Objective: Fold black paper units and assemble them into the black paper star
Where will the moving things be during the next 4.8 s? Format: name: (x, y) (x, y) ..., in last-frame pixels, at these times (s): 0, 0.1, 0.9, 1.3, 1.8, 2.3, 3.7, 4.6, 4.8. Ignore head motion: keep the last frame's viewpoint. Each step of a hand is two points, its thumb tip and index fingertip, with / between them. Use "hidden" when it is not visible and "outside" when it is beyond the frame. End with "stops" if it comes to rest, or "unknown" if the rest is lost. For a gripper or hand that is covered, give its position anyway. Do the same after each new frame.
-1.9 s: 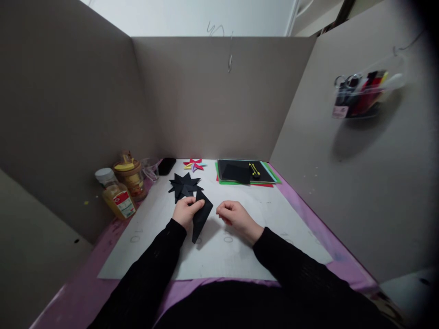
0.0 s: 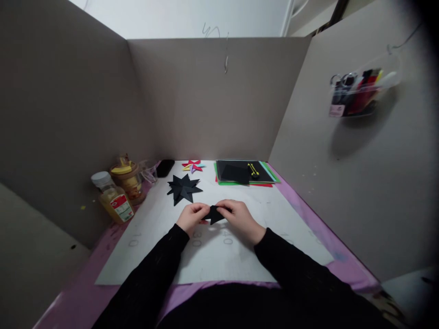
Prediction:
left hand: (210, 206)/(211, 210) (211, 207)/(212, 210) (205, 203)/(207, 204) (202, 203)/(206, 204) (204, 206)/(207, 208) (205, 206)/(209, 208) (212, 208)/(213, 212) (209, 208)/(209, 200) (206, 206)/(205, 199)
right hand: (219, 209)/(214, 209) (219, 209)/(213, 209) (217, 219)/(211, 202) (219, 221)/(209, 201) (218, 220)/(208, 204) (219, 221)/(208, 205) (219, 208)/(218, 212) (220, 212)/(215, 202) (218, 222)/(212, 199)

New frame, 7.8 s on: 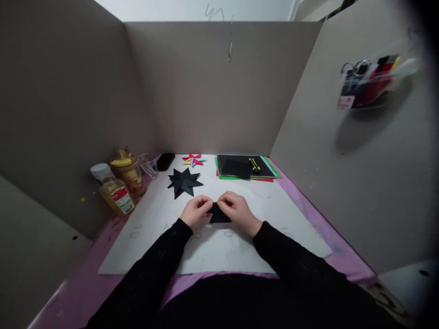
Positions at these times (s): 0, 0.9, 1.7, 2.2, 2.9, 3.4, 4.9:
black folded paper unit: (218, 214) (217, 211) (197, 195) (203, 196) (211, 211) (210, 228) (215, 200)
left hand: (213, 202)/(211, 204) (216, 204)/(215, 205) (194, 188)/(190, 198) (204, 194)/(202, 198) (210, 200)/(206, 203) (205, 197)/(203, 197) (210, 205)/(209, 197)
right hand: (220, 201)/(220, 206) (219, 198)/(224, 205) (222, 207)/(222, 211) (213, 215)/(219, 219) (217, 203)/(225, 209) (216, 218)/(223, 218) (221, 198)/(219, 202)

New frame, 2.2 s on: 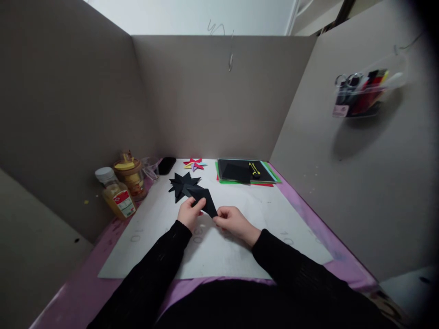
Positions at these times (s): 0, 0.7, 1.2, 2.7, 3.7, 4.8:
black folded paper unit: (204, 200) (212, 216) (211, 232) (216, 204) (213, 205) (224, 212)
left hand: (205, 198)/(203, 202) (211, 204)/(207, 207) (206, 201)/(204, 201) (211, 209)/(210, 202) (204, 200)/(203, 207) (208, 206)/(208, 210)
right hand: (214, 220)/(220, 223) (218, 208)/(226, 213) (217, 222)/(224, 222) (222, 203)/(220, 206) (223, 207)/(221, 199) (229, 197)/(230, 192)

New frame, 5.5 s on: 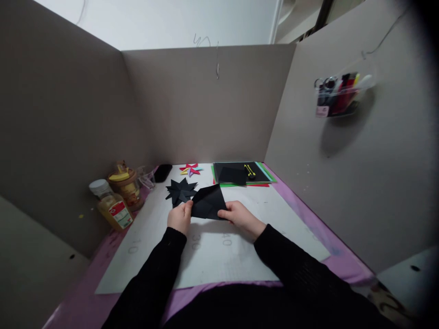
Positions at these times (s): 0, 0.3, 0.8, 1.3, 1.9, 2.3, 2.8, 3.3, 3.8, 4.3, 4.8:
black folded paper unit: (209, 203) (203, 197) (213, 191) (212, 194) (218, 188) (209, 198) (210, 201) (211, 204) (211, 205) (209, 203) (208, 200)
left hand: (190, 201)/(188, 217) (182, 198)/(183, 213) (188, 201)/(187, 193) (199, 210)/(196, 217) (189, 202)/(187, 210) (202, 211)/(199, 213) (200, 210)/(198, 212) (201, 211)/(198, 214) (201, 211)/(198, 213) (201, 209)/(196, 215) (199, 207)/(196, 212)
right hand: (219, 214)/(225, 218) (224, 208)/(227, 208) (230, 197)/(229, 198) (227, 200)/(225, 195) (233, 194)/(232, 185) (228, 200)/(226, 189) (226, 199)/(217, 208) (222, 204)/(213, 214) (221, 206)/(214, 215) (216, 212)/(213, 205) (220, 205)/(219, 201)

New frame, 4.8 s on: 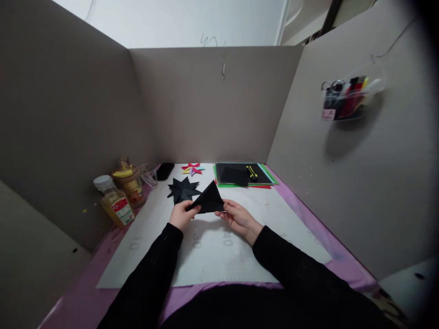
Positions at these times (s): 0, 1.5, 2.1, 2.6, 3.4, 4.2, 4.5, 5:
black folded paper unit: (210, 199) (214, 217) (216, 213) (210, 209) (210, 214) (208, 214) (208, 214) (211, 216)
left hand: (201, 206)/(198, 211) (202, 213)/(203, 216) (201, 210)/(203, 208) (201, 204)/(194, 195) (197, 204)/(202, 203) unknown
right hand: (222, 205)/(221, 201) (216, 218)/(214, 221) (218, 216)/(211, 221) (214, 210)/(213, 216) (214, 218)/(218, 220) (216, 213)/(218, 217) stops

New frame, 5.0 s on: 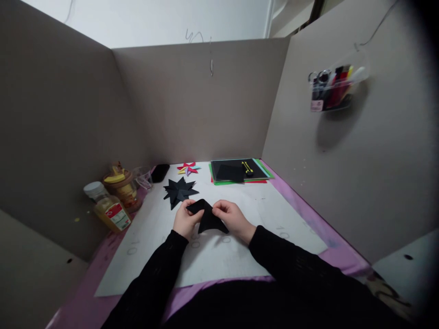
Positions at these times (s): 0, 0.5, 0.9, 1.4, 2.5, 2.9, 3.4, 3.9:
black folded paper unit: (207, 216) (210, 219) (213, 221) (211, 220) (210, 224) (210, 225) (213, 229) (214, 226)
left hand: (206, 209)/(196, 204) (208, 212)/(199, 205) (202, 210)/(200, 199) (202, 212)/(203, 205) (207, 216)/(203, 213) (208, 214)/(207, 212) (203, 209)/(211, 213) (209, 218)/(217, 217)

